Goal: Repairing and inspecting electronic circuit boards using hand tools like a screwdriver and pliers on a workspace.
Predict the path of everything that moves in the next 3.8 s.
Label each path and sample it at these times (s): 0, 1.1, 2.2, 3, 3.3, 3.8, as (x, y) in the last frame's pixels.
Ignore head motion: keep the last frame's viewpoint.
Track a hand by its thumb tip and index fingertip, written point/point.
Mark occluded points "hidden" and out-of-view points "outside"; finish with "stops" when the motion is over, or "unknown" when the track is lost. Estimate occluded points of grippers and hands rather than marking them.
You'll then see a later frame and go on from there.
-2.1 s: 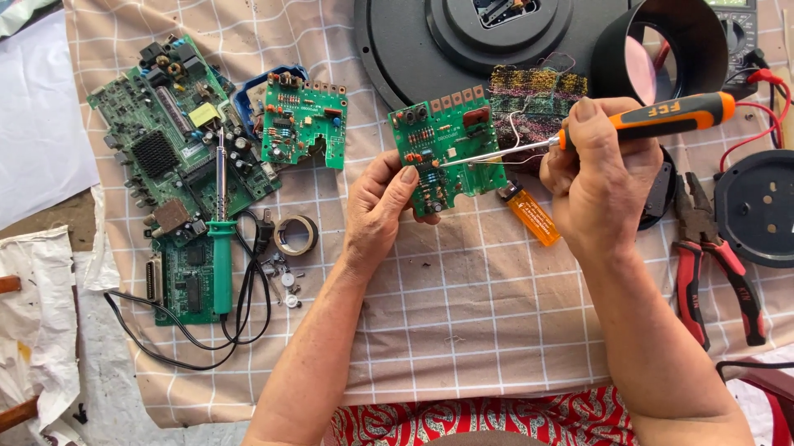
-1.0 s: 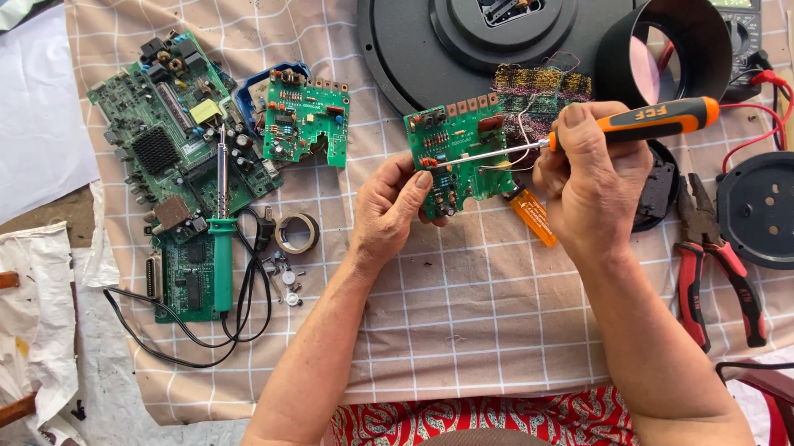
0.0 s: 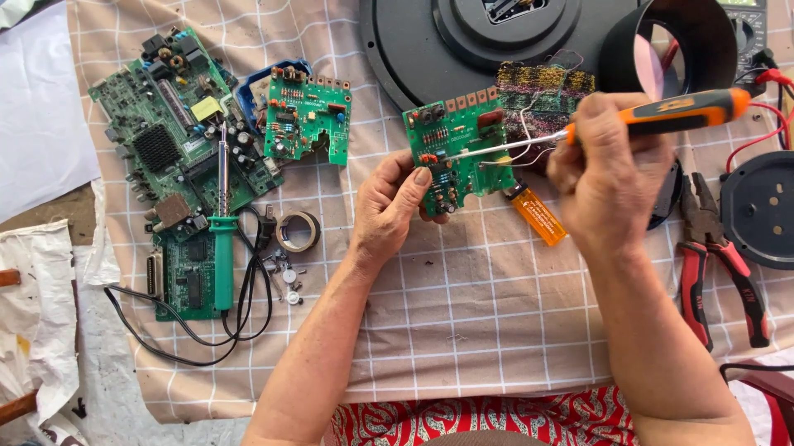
green circuit board with white wires: (459, 149) (435, 131) (379, 119) (376, 120) (380, 118) (373, 122)
orange and black screwdriver: (593, 129) (600, 149) (426, 238) (460, 218) (482, 202) (424, 232)
left hand: (424, 175)/(434, 153) (420, 170)/(416, 146) (392, 149)/(373, 139) (400, 157)/(379, 142) (403, 159)/(381, 142) (388, 151)/(371, 139)
right hand: (588, 100)/(590, 121) (596, 122)/(601, 143) (412, 237)/(406, 231) (441, 214)/(453, 201) (466, 193)/(480, 187) (413, 236)/(405, 228)

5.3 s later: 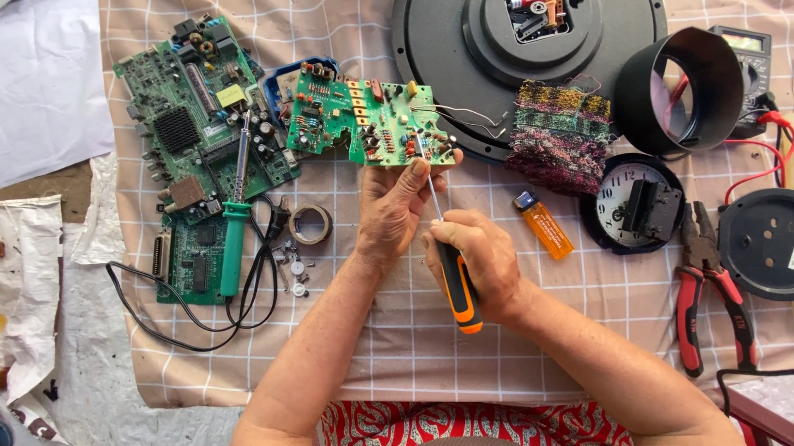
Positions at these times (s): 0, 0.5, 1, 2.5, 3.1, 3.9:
green circuit board with white wires: (399, 124) (400, 125) (402, 124) (445, 138) (458, 147) (443, 137)
orange and black screwdriver: (447, 235) (452, 233) (462, 233) (612, 191) (597, 162) (575, 162)
left hand: (426, 161)/(409, 133) (424, 159)/(412, 132) (426, 162)/(414, 135) (427, 170)/(429, 146) (424, 169)/(431, 155) (418, 166)/(420, 152)
right hand: (430, 236)/(434, 229) (439, 231)/(445, 224) (444, 229)/(452, 224) (592, 187)/(616, 172) (621, 127)/(591, 160) (601, 126)/(572, 148)

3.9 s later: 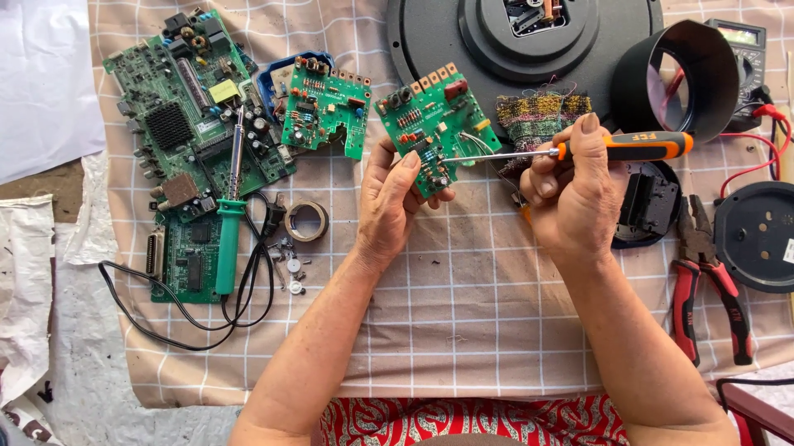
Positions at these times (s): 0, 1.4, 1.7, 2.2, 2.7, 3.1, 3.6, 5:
green circuit board with white wires: (437, 128) (409, 110) (432, 125) (430, 124) (461, 144) (473, 149) (482, 164) (486, 172)
orange and black screwdriver: (568, 151) (595, 125) (631, 140) (632, 131) (617, 180) (635, 195) (623, 210) (665, 242)
left hand: (412, 156)/(414, 142) (383, 140)/(387, 131) (404, 151)/(406, 132) (412, 154)/(411, 135) (433, 183)/(436, 162) (452, 197)/(450, 170) (466, 213)/(458, 182) (480, 238)/(463, 206)
right hand: (594, 114)/(565, 137) (576, 95)/(585, 86) (680, 87)/(630, 101) (667, 87)/(639, 108) (675, 149)/(639, 166) (697, 170)/(664, 177) (674, 189)/(648, 196) (721, 231)/(695, 228)

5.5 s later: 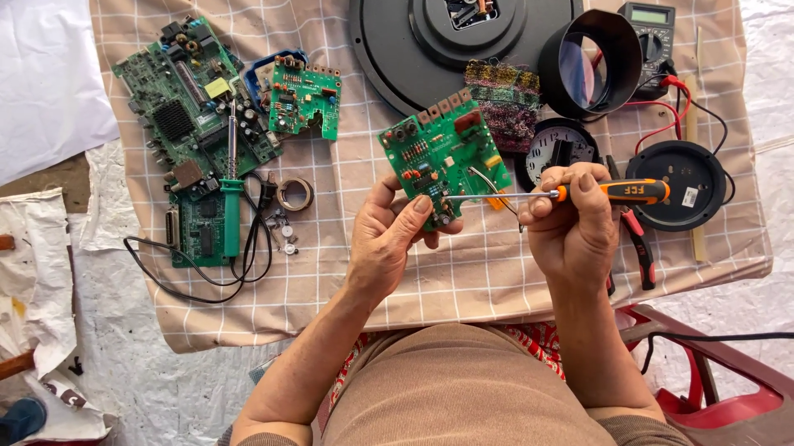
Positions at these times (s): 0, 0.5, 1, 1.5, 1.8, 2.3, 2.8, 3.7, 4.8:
green circuit board with white wires: (444, 156) (462, 179) (463, 185) (443, 170) (434, 165) (417, 161) (410, 157) (441, 159) (471, 176)
orange and black screwdriver: (558, 193) (560, 197) (559, 199) (564, 201) (565, 203) (547, 197) (538, 196) (561, 208) (563, 204)
left hand: (425, 200)/(424, 178) (434, 205)/(438, 186) (433, 210)/(439, 194) (426, 204)/(427, 183) (426, 206)/(421, 183) (428, 209)/(411, 183) (432, 211)/(408, 181) (441, 212)/(428, 183) (457, 226)/(451, 190)
right hand: (586, 181)/(574, 180) (582, 180)/(571, 183) (577, 183)/(568, 187) (589, 185)/(579, 189) (590, 187)/(582, 191) (570, 180)/(560, 186) (563, 181)/(551, 185) (587, 193)/(576, 197) (587, 185)/(574, 190)

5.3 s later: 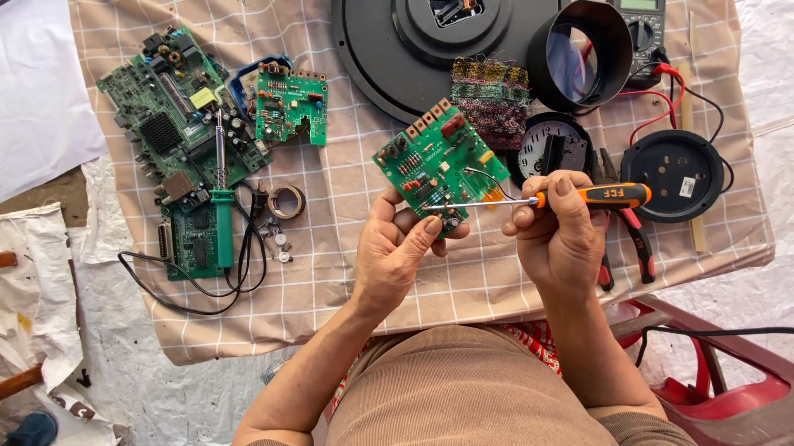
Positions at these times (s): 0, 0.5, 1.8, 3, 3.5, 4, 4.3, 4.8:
green circuit board with white wires: (439, 165) (440, 164) (405, 141) (382, 142) (356, 149) (362, 152) (368, 155) (372, 153)
orange and black screwdriver: (538, 199) (567, 197) (544, 203) (489, 265) (467, 264) (496, 243) (494, 255) (483, 257)
left hand: (436, 221)/(425, 186) (432, 216)/(423, 183) (428, 193)/(402, 164) (407, 183)/(389, 171) (402, 184)/(372, 165) (399, 183)/(396, 166) (388, 176)/(390, 170) (394, 175)/(399, 164)
right hand: (564, 182)/(553, 187) (599, 180)/(582, 183) (558, 189)/(560, 192) (468, 277)/(486, 271) (445, 276)/(451, 270) (476, 252)/(490, 243) (472, 271)/(486, 260) (461, 267)/(472, 261)

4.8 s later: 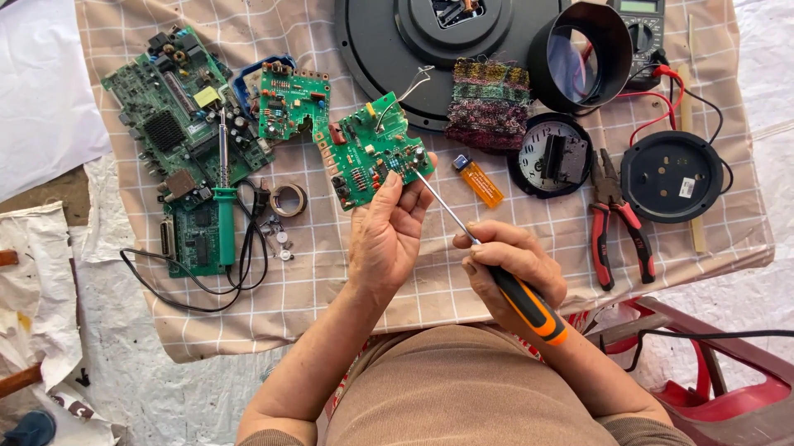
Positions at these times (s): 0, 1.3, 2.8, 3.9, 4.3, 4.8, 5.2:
orange and black screwdriver: (485, 253) (481, 247) (487, 243) (491, 253) (483, 256) (495, 242) (515, 228)
right hand: (463, 263)/(474, 257) (460, 260)/(471, 256) (466, 253)/(479, 242) (467, 264)/(481, 254) (463, 268)/(474, 260) (472, 254)/(488, 244) (505, 233)/(516, 225)

